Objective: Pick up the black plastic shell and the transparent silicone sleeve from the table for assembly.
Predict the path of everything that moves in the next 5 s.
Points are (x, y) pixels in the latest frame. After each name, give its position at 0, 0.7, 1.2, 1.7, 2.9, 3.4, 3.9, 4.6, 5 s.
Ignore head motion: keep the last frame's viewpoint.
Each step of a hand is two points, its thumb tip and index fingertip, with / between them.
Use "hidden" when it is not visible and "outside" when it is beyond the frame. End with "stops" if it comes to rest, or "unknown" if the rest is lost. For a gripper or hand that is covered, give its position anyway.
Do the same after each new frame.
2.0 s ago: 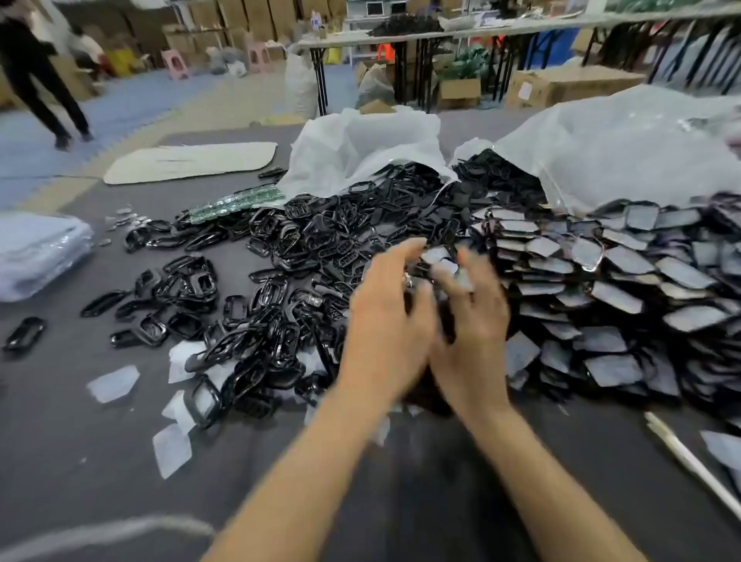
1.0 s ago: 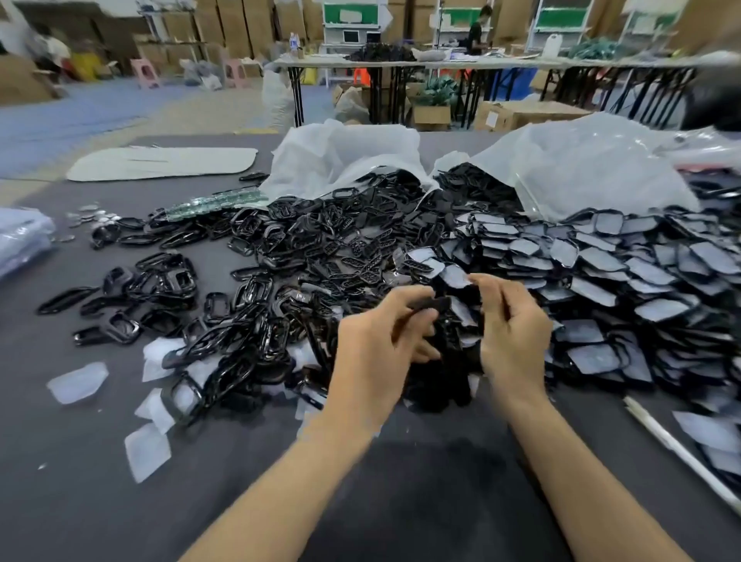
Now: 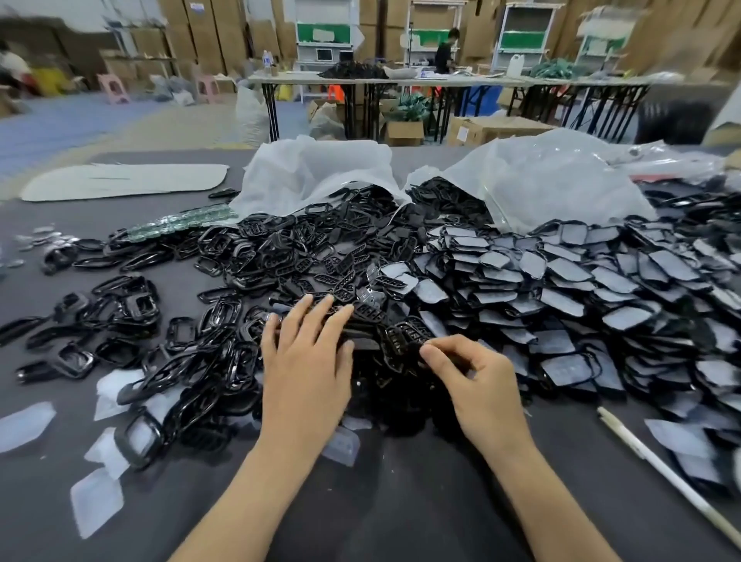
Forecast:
black plastic shell frame: hidden hidden (273, 324) (237, 315) (413, 359) (388, 336) (392, 338) (406, 348) (418, 355)
black plastic button insert: (426, 353) (433, 342) (420, 345) (431, 353) (437, 345) (433, 334) (432, 349) (424, 355) (427, 357)
left hand: (352, 336)/(350, 306) (345, 332)/(344, 283) (288, 320)/(276, 292) (247, 300)/(237, 264) (405, 380)/(420, 347) (388, 365)/(397, 331) (382, 367)/(402, 324) (398, 368)/(411, 321) (412, 377)/(423, 334)
right hand: (419, 347)/(417, 353) (438, 340)/(438, 334) (426, 354)/(410, 333) (444, 348)/(429, 340) (439, 335)/(432, 324) (430, 342)/(435, 313) (440, 336)/(439, 336) (429, 342)/(432, 358) (433, 340)/(444, 337)

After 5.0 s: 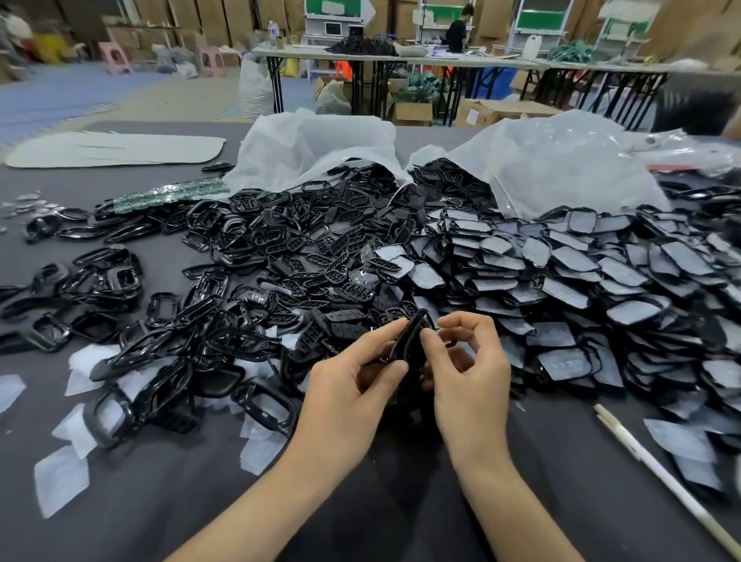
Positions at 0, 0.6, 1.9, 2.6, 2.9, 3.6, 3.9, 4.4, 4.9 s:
black plastic shell frame: (408, 342) (386, 344) (385, 366) (246, 287) (203, 284) (181, 285) (185, 285) (329, 325) (373, 346)
black plastic button insert: (417, 344) (387, 346) (389, 366) (247, 287) (204, 285) (183, 285) (187, 285) (330, 325) (374, 346)
transparent silicone sleeve: hidden hidden hidden hidden hidden hidden (262, 300) (378, 302) (419, 311)
left hand: (400, 365)/(413, 320) (368, 348)/(382, 317) (380, 373)/(403, 372) (240, 285)/(240, 254) (198, 279)/(190, 249) (176, 285)/(166, 256) (180, 283)/(174, 258) (328, 321)/(330, 296) (369, 367)/(380, 320)
right hand: (424, 327)/(435, 325) (400, 345)/(407, 338) (395, 365)/(399, 359) (386, 264)/(377, 257) (267, 282)/(258, 277) (281, 293)/(282, 294) (280, 284)/(279, 285) (385, 312)/(392, 298) (421, 328)/(428, 321)

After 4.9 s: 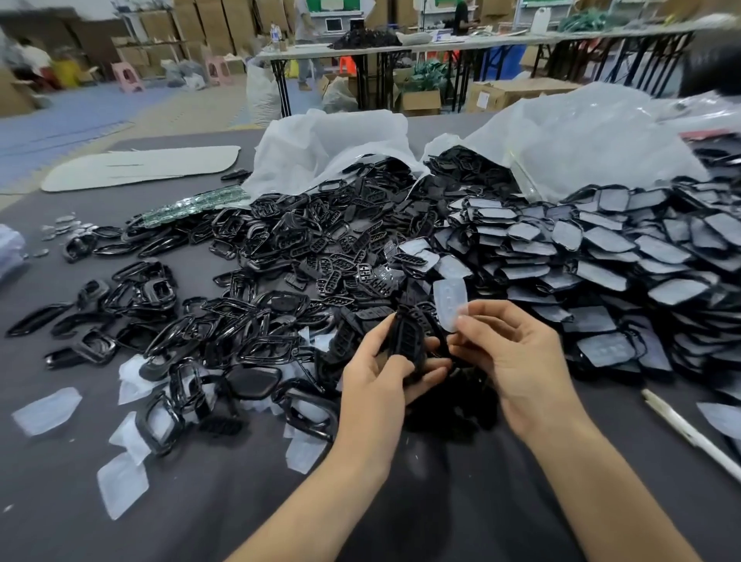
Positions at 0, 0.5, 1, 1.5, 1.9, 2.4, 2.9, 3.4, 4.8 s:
black plastic shell frame: (405, 341) (402, 340) (398, 340) (397, 339) (397, 340) (383, 333) (386, 339) (385, 340) (427, 350)
transparent silicone sleeve: (450, 304) (455, 302) (440, 309) (439, 309) (436, 315) (418, 330) (426, 332) (423, 330) (434, 348)
left hand: (403, 362)/(411, 314) (386, 339)/(406, 310) (398, 353)/(400, 310) (396, 365)/(402, 311) (397, 364)/(405, 312) (403, 335)/(386, 304) (415, 341)/(403, 315) (412, 343)/(402, 319) (422, 363)/(441, 324)
right hand: (453, 320)/(461, 313) (452, 319)/(459, 313) (443, 322)/(446, 322) (444, 325)/(444, 320) (445, 325)/(443, 323) (435, 336)/(425, 324) (450, 324)/(443, 299) (441, 328)/(436, 324) (442, 328)/(447, 329)

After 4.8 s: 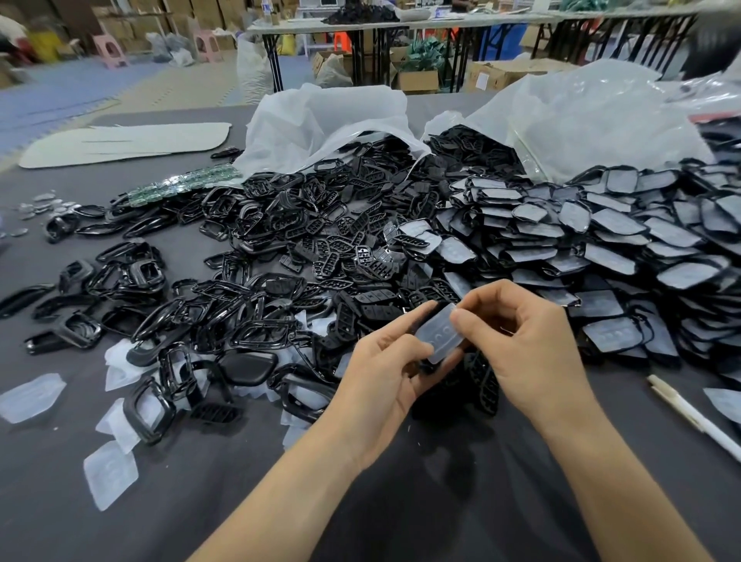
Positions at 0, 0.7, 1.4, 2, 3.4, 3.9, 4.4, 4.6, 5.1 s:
black plastic shell frame: (433, 336) (437, 343) (439, 342) (441, 346) (444, 344) (446, 348) (450, 335) (443, 342) (427, 353)
transparent silicone sleeve: (440, 334) (440, 341) (442, 340) (445, 345) (448, 342) (449, 344) (453, 332) (446, 340) (429, 351)
left hand: (427, 349)/(448, 309) (430, 342)/(451, 311) (434, 338)/(451, 311) (439, 342)/(463, 318) (445, 340)/(469, 318) (438, 334)/(459, 311) (440, 324)/(464, 335) (432, 332)/(463, 342) (427, 339)/(448, 353)
right hand: (449, 312)/(456, 313) (446, 315)/(452, 315) (447, 313)/(454, 313) (450, 313)/(457, 313) (449, 307)/(457, 304) (455, 317)/(449, 318) (463, 308)/(464, 314) (454, 314)/(454, 319) (441, 325)/(433, 329)

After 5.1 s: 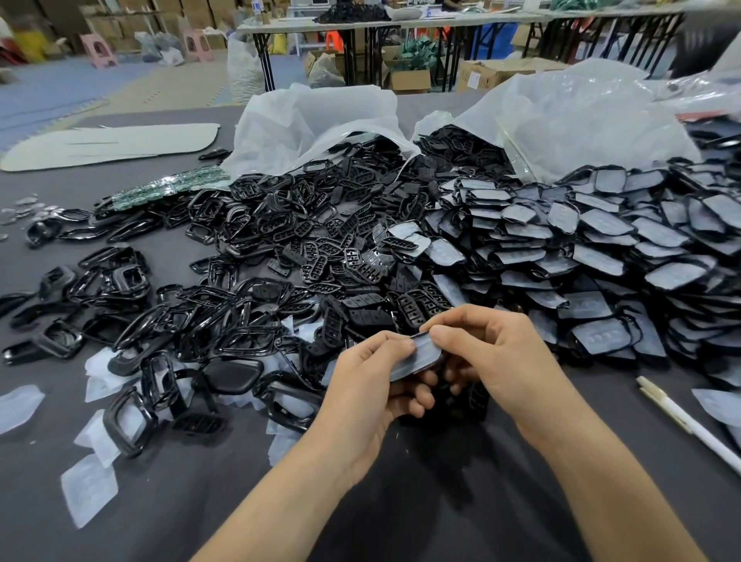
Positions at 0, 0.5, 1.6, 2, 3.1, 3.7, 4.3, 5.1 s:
black plastic shell frame: (413, 359) (411, 364) (410, 357) (408, 358) (420, 351) (422, 355) (413, 341) (418, 360)
transparent silicone sleeve: (415, 357) (412, 363) (410, 357) (408, 358) (427, 354) (426, 355) (415, 341) (422, 361)
left hand: (414, 345)/(433, 359) (411, 347)/(421, 362) (399, 359)/(418, 358) (391, 349)/(415, 355) (412, 344)/(442, 324) (411, 339)/(439, 325) (394, 333)/(422, 316) (419, 341)/(432, 337)
right hand: (427, 330)/(419, 334) (418, 345)/(418, 345) (418, 336)/(417, 335) (418, 334)/(416, 333) (412, 342)/(430, 334) (418, 338)/(430, 329) (426, 322)/(423, 315) (430, 338)/(431, 333)

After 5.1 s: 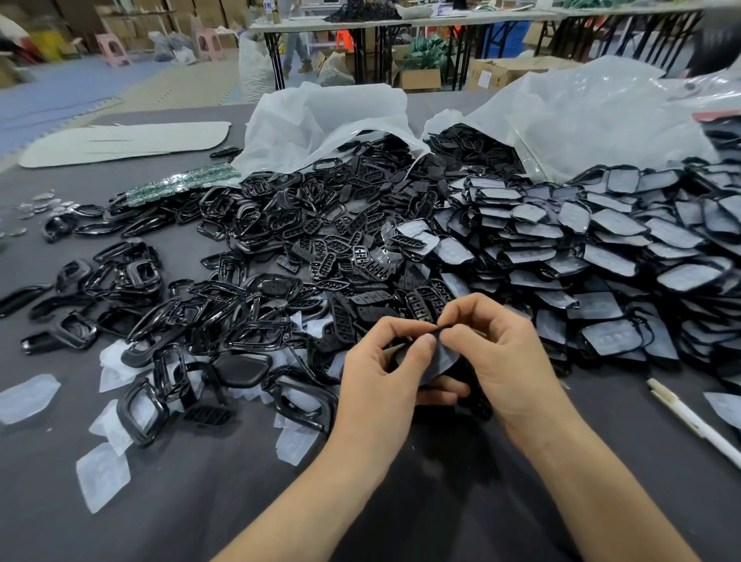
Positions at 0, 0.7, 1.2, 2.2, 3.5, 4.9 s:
black plastic shell frame: (426, 356) (420, 345) (438, 331) (432, 333) (421, 326) (423, 334)
transparent silicone sleeve: (431, 357) (423, 345) (440, 330) (435, 332) (422, 325) (426, 335)
left hand: (428, 337)/(441, 333) (418, 330)/(430, 328) (413, 329)/(432, 310) (429, 333)/(429, 327) (402, 309)/(422, 301) (416, 324)/(429, 328)
right hand: (439, 334)/(440, 329) (430, 322)/(434, 318) (452, 305)/(451, 306) (447, 307)/(445, 302) (436, 315)/(427, 301) (437, 302)/(430, 343)

